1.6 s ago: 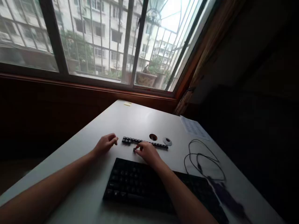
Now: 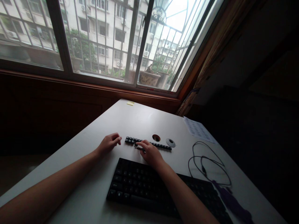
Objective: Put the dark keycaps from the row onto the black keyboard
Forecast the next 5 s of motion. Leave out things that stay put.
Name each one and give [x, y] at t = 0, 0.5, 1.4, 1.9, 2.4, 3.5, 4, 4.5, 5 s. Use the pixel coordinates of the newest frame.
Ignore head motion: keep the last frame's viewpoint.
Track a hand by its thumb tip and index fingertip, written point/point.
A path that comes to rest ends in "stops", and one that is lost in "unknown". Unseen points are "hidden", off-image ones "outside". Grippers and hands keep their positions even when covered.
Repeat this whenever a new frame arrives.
wire keycap puller with black handle: [142, 149] [141, 148] [141, 148] [164, 146] [180, 151] [178, 152] stops
left hand: [121, 138]/[120, 144] [122, 138]/[120, 144] [122, 138]/[120, 144] [122, 143]/[123, 141] [123, 144]/[125, 140] [123, 146]/[125, 139] [124, 145]/[126, 138] [127, 145]/[131, 139] [133, 144]/[136, 139]
right hand: [142, 151]/[136, 144] [141, 151]/[135, 143] [141, 150]/[135, 143] [161, 145]/[158, 142] [176, 153]/[174, 147] [174, 153]/[172, 148] stops

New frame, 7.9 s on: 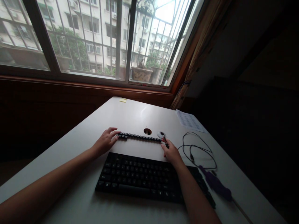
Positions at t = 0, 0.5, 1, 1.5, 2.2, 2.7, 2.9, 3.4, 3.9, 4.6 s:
left hand: [118, 137]/[121, 133] [120, 138]/[123, 134] [124, 140]/[128, 136] [129, 139]/[130, 136] [128, 140]/[130, 135] [115, 136]/[119, 132] stops

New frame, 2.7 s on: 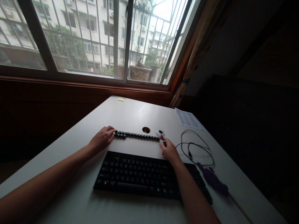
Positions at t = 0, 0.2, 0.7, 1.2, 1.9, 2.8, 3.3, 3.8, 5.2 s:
wire keycap puller with black handle: [164, 143] [165, 143] [165, 143] [164, 143] [165, 143] [164, 143] [164, 143] [164, 143] [169, 139]
left hand: [113, 134]/[118, 131] [114, 135]/[118, 131] [113, 135]/[116, 131] [113, 136]/[117, 131] [114, 137]/[118, 132] [114, 137]/[118, 131] [114, 137]/[118, 131] [114, 137]/[118, 131] [106, 131]/[109, 128]
right hand: [161, 143]/[160, 138] [161, 143]/[160, 138] [161, 143]/[160, 138] [161, 143]/[160, 138] [161, 143]/[160, 138] [161, 143]/[160, 138] [161, 143]/[160, 138] [161, 143]/[160, 138] [167, 138]/[164, 138]

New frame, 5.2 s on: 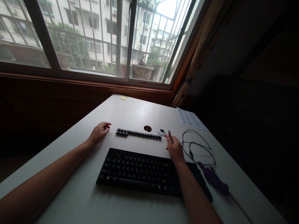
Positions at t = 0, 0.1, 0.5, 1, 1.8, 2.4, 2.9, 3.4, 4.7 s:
wire keycap puller with black handle: [171, 138] [174, 137] [159, 139] [134, 149] [137, 147] [139, 146] [139, 150] stops
dark keycap: hidden hidden hidden hidden hidden [129, 149] [126, 151] [124, 153] [122, 154]
left hand: [109, 129]/[111, 126] [107, 129]/[110, 125] [108, 132]/[113, 131] [113, 149]/[114, 149] [113, 149]/[113, 149] [127, 150]/[130, 148] [125, 152]/[129, 149] [122, 155]/[127, 149] [120, 156]/[122, 151]
right hand: [169, 136]/[165, 136] [171, 136]/[167, 136] [157, 137]/[156, 138] [127, 151]/[128, 153] [131, 149]/[133, 152] [132, 148]/[132, 149] [129, 152]/[129, 150] [128, 154]/[127, 153] [128, 155]/[127, 154]

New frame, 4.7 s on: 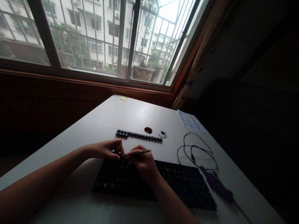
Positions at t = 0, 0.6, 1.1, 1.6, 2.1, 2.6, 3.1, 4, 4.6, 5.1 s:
wire keycap puller with black handle: [140, 154] [138, 156] [143, 148] [145, 147] [139, 152] [135, 153] [139, 151] [136, 141] [135, 144] [134, 141]
dark keycap: [122, 156] [121, 156] [122, 149] [122, 146] [124, 151] [126, 153] [128, 150] [131, 141] [128, 139] [128, 137]
left hand: [120, 159]/[121, 154] [120, 161]/[120, 159] [121, 150]/[115, 149] [121, 147]/[117, 145] [122, 151]/[122, 149] [123, 153]/[122, 152] [122, 144]/[121, 149] [109, 127]/[108, 135] stops
right hand: [129, 158]/[127, 156] [128, 161]/[126, 159] [137, 150]/[137, 150] [141, 151]/[138, 150] [131, 154]/[130, 149] [127, 157]/[127, 153] [131, 153]/[130, 150] [132, 142]/[132, 140] [135, 146]/[130, 140] [134, 144]/[129, 138]

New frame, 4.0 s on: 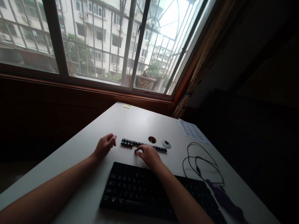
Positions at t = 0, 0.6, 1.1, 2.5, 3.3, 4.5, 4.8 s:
wire keycap puller with black handle: [142, 151] [140, 154] [139, 152] [141, 151] [159, 161] [157, 165] [156, 164]
dark keycap: [136, 151] [133, 149] [133, 146] stops
left hand: [116, 136]/[114, 145] [116, 137]/[115, 145] [117, 137]/[115, 145] [117, 137]/[115, 146] [118, 138]/[115, 146] [120, 139]/[117, 148] [123, 144]/[119, 152]
right hand: [138, 152]/[137, 150] [141, 157]/[135, 150] [139, 154]/[134, 147] [139, 150]/[135, 145] [156, 158]/[149, 163] [152, 165]/[150, 163] [154, 164]/[151, 166]

